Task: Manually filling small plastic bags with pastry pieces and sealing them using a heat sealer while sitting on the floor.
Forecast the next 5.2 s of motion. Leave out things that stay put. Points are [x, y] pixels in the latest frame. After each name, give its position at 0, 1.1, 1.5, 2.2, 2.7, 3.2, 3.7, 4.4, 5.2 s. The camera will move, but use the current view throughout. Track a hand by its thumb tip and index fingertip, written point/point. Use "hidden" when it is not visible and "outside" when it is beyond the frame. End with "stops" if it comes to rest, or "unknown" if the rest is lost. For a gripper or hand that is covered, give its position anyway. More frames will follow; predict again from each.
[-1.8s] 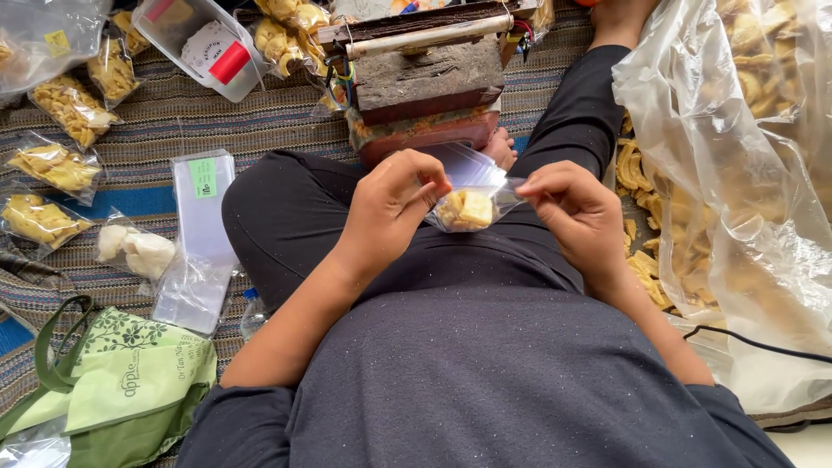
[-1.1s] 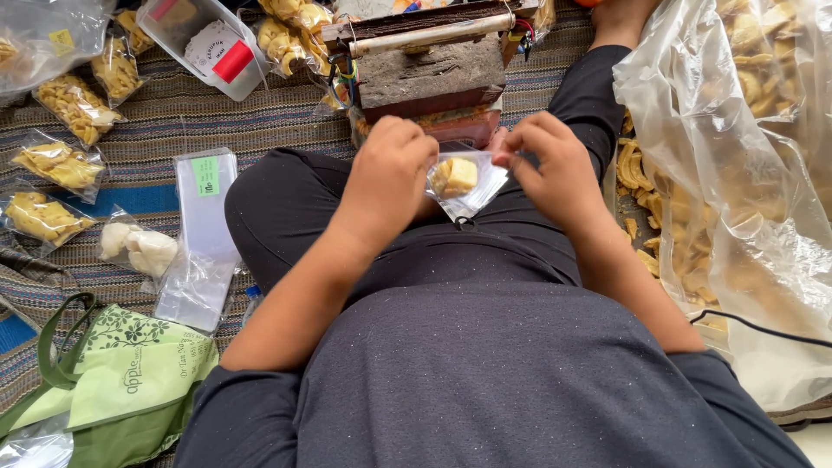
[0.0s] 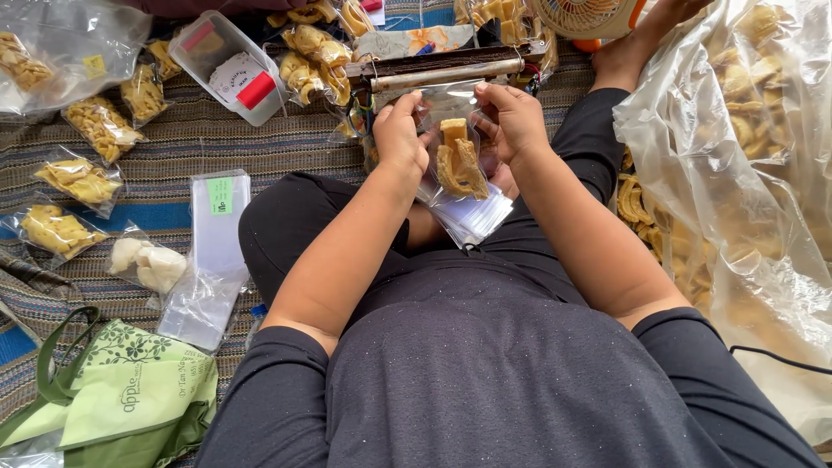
small clear bag filled with pastry: [458, 148] [456, 146] [452, 190] [449, 214] [470, 206] [350, 211] [140, 204] hidden hidden
left hand: [410, 94]/[413, 100] [408, 91]/[411, 97] [428, 150]/[426, 151] [451, 197]/[449, 202] [452, 215]/[403, 163] [353, 213]/[344, 181] [157, 203]/[53, 205] [448, 215]/[470, 186] [433, 212]/[427, 208]
right hand: [485, 84]/[483, 90] [482, 80]/[482, 90] [497, 152]/[497, 150] [482, 203]/[495, 200] [476, 238]/[484, 204] [531, 212]/[539, 200] [540, 213]/[544, 202] stops

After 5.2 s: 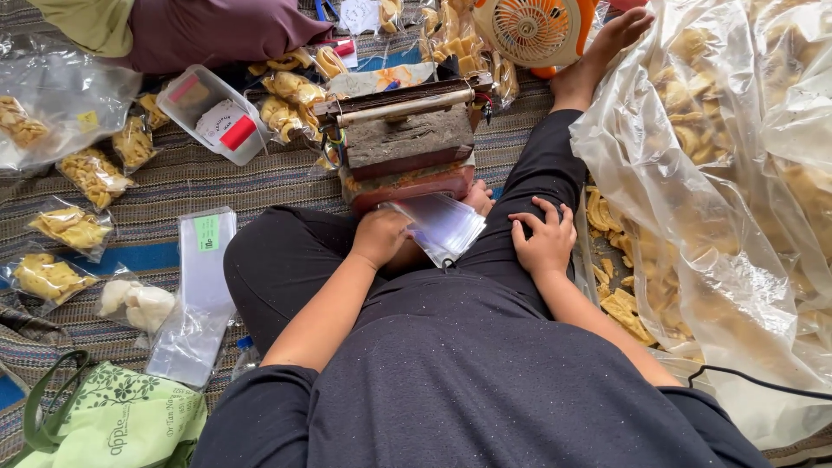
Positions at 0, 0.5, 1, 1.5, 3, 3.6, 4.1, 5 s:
small clear plastic bag: hidden hidden hidden [447, 232] [362, 236] [373, 249] [437, 222] [386, 215]
left hand: [411, 233]/[405, 229] [399, 221]/[405, 213] [411, 234]/[406, 231] [450, 238]/[453, 231] [451, 229]/[441, 231] [441, 219]/[438, 186] [430, 233]/[420, 188] [370, 187]/[376, 182]
right hand: [515, 224]/[512, 219] [517, 223]/[514, 221] [519, 227]/[531, 203] [465, 263]/[465, 189] [450, 249]/[451, 225] [463, 229]/[478, 200] [490, 203]/[481, 205] [678, 218]/[700, 215]

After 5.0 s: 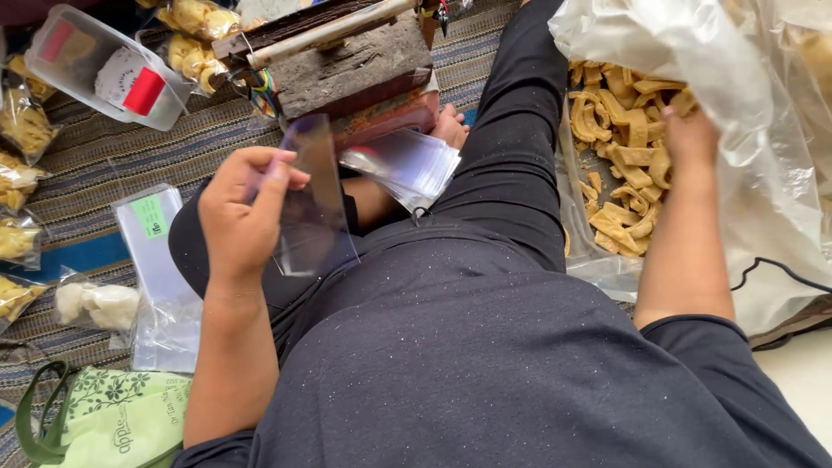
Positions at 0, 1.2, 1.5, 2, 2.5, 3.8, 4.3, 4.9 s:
small clear plastic bag: [312, 198] [285, 204] [296, 216] [304, 229] [297, 207] [347, 161] [396, 174] [387, 183]
curved yellow pastry piece: hidden hidden hidden hidden hidden [605, 88] [469, 140] [446, 150]
yellow pastry strip: hidden hidden hidden hidden hidden hidden [529, 133] [491, 135]
left hand: [282, 168]/[287, 159] [282, 175]/[264, 140] [270, 172]/[288, 165] [312, 191]/[307, 180] [305, 178]/[308, 172] [377, 164]/[361, 144] [408, 164]/[396, 144] [404, 180]/[394, 155]
right hand: [669, 110]/[693, 101] [572, 126]/[611, 89] [573, 120]/[589, 117] [575, 107]/[617, 90] [581, 108]/[595, 94] [614, 111]/[624, 105] [503, 158]/[513, 132] [483, 164]/[483, 147]

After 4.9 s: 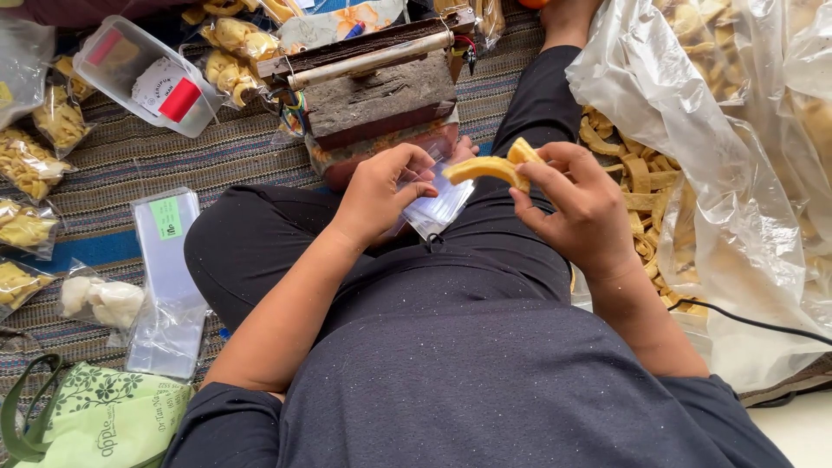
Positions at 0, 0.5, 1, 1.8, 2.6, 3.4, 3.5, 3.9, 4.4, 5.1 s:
small clear plastic bag: [422, 192] [420, 217] [423, 222] [425, 209] [421, 181] [427, 171] [422, 169] [428, 169] [459, 198] [468, 204]
curved yellow pastry piece: [485, 168] [461, 202] [466, 204] [424, 209] [425, 203] [438, 209] [434, 207] [440, 213] [454, 215] hidden
yellow pastry strip: [528, 159] [503, 188] [512, 169] [439, 182] [404, 190] [417, 196] [411, 197] [416, 199] [437, 205] hidden
long curved yellow pastry piece: hidden hidden hidden hidden hidden hidden hidden [597, 182] [557, 162] [468, 193]
left hand: [439, 192]/[433, 168] [441, 203]/[440, 187] [442, 201]/[446, 191] [424, 185]/[438, 175] [445, 221]/[438, 169] [424, 169]/[431, 141] [416, 166]/[424, 142] [445, 205]/[433, 156] [450, 231]/[455, 173] [463, 238]/[445, 191]
right hand: [516, 184]/[520, 168] [499, 200]/[499, 190] [516, 166]/[537, 155] [442, 257]/[439, 192] [553, 146]/[539, 134] [587, 187]/[587, 160] [587, 193]/[584, 177] [598, 197]/[597, 186] [595, 150]/[618, 109] [504, 212]/[500, 169]

